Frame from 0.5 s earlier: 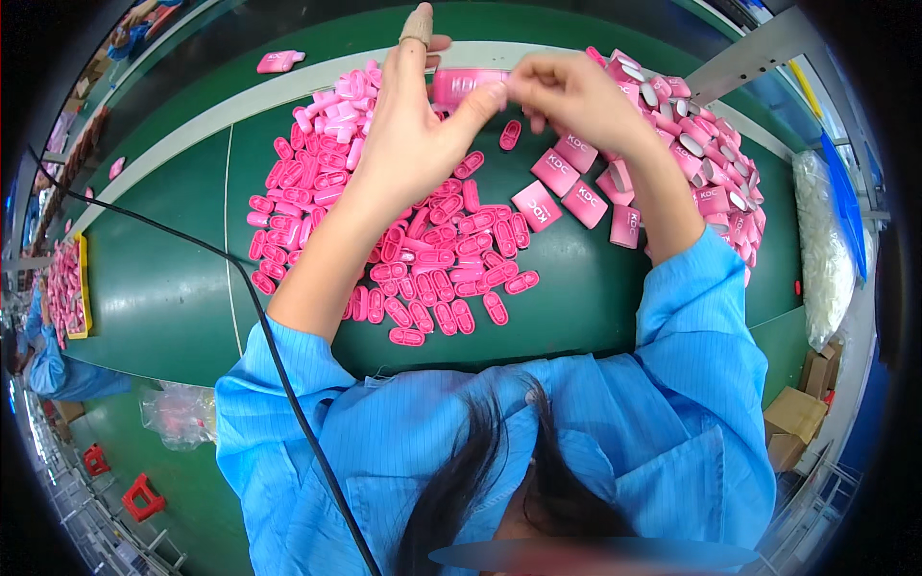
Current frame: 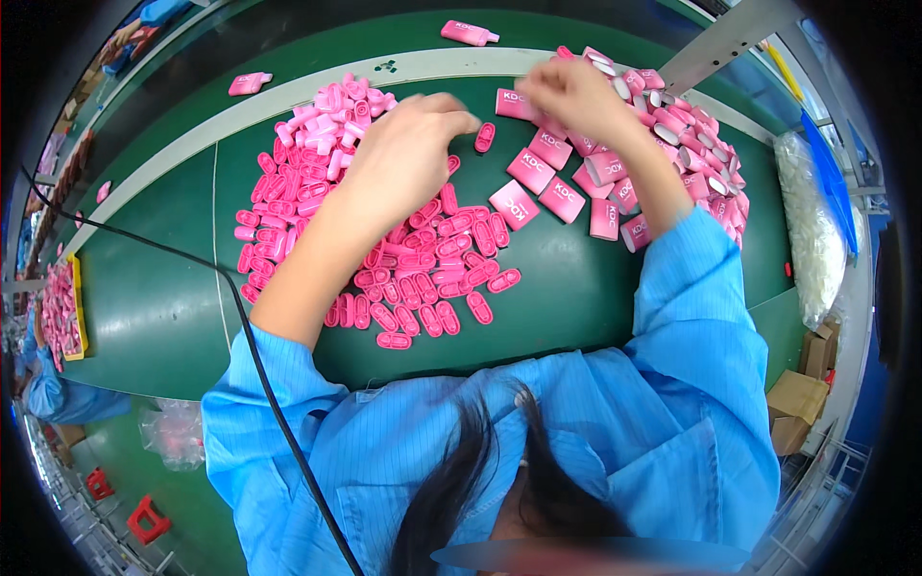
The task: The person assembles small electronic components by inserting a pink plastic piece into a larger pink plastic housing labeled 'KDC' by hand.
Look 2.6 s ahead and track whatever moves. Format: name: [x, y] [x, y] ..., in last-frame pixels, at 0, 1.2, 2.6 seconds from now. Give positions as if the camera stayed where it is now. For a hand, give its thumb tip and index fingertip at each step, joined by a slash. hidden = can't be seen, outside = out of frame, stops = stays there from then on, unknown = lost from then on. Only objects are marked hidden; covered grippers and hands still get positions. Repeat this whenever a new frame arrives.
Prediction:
pink KDC housing: [517, 105] [475, 107] [421, 105]
dark pink oval plastic insert: [484, 137] [434, 97] hidden
left hand: [450, 144]/[474, 131] [437, 111]/[440, 100] [427, 90]/[439, 74]
right hand: [522, 88]/[530, 98] [474, 117]/[464, 91] [424, 118]/[433, 78]

